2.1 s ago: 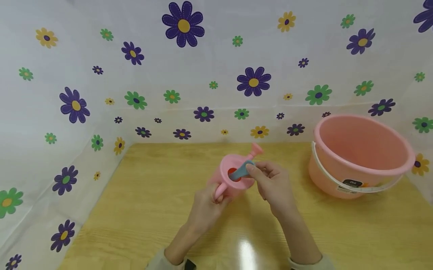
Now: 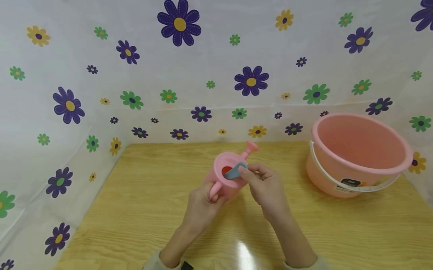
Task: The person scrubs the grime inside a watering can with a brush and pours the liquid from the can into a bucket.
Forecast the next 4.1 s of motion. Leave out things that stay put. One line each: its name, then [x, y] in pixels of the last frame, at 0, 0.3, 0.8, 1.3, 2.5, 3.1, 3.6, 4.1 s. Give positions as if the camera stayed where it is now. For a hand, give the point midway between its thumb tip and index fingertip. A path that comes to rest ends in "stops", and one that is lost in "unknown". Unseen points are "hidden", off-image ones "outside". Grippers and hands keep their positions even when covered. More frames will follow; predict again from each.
small blue brush: [235, 173] [242, 168] [242, 168] [236, 171] [238, 171] [235, 173] [238, 172] [242, 171]
right hand: [232, 168] [243, 162] [244, 161] [235, 166] [239, 161] [233, 164] [237, 163] [241, 159]

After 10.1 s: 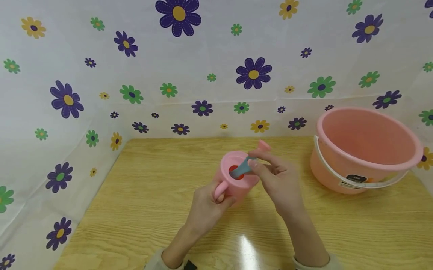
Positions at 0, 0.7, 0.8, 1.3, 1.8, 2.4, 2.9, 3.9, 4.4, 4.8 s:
right hand: [242, 157] [245, 155] [240, 159] [251, 154] [251, 153] [243, 156] [236, 160] [244, 156] [238, 159] [244, 157]

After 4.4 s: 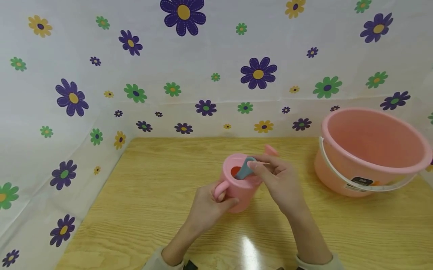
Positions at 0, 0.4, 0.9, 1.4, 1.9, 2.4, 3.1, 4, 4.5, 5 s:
small pink watering can: [239, 182] [242, 184] [242, 184] [240, 183] [242, 183] [241, 182] [238, 181] [235, 175] [237, 175] [239, 177]
small blue brush: [245, 170] [249, 169] [254, 166] [247, 169] [252, 166] [252, 166] [250, 163] stops
left hand: [222, 196] [224, 197] [223, 198] [224, 197] [224, 196] [222, 196] [220, 193] [218, 188] [220, 189] [222, 191]
right hand: [241, 160] [248, 158] [256, 152] [247, 156] [252, 156] [252, 157] [252, 155] [250, 159] [244, 161] [247, 157]

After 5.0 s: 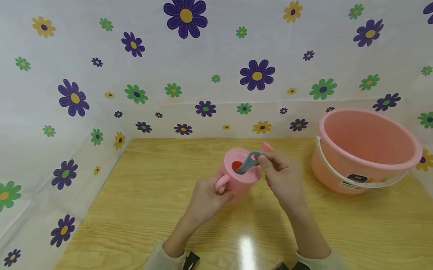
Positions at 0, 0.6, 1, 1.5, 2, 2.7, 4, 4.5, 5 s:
right hand: [248, 155] [255, 152] [245, 158] [252, 156] [256, 159] [241, 163] [241, 164] [248, 153] [252, 152]

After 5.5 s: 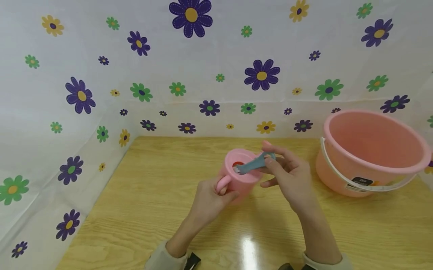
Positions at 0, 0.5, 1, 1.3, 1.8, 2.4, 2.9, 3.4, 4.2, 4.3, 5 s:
small blue brush: [255, 164] [251, 168] [250, 168] [254, 166] [251, 171] [250, 169] [249, 170] [251, 167] [257, 164] [260, 163] [256, 163]
right hand: [253, 153] [249, 156] [247, 157] [252, 154] [246, 158] [247, 158] [245, 160] [247, 159] [257, 153] [262, 152] [256, 153]

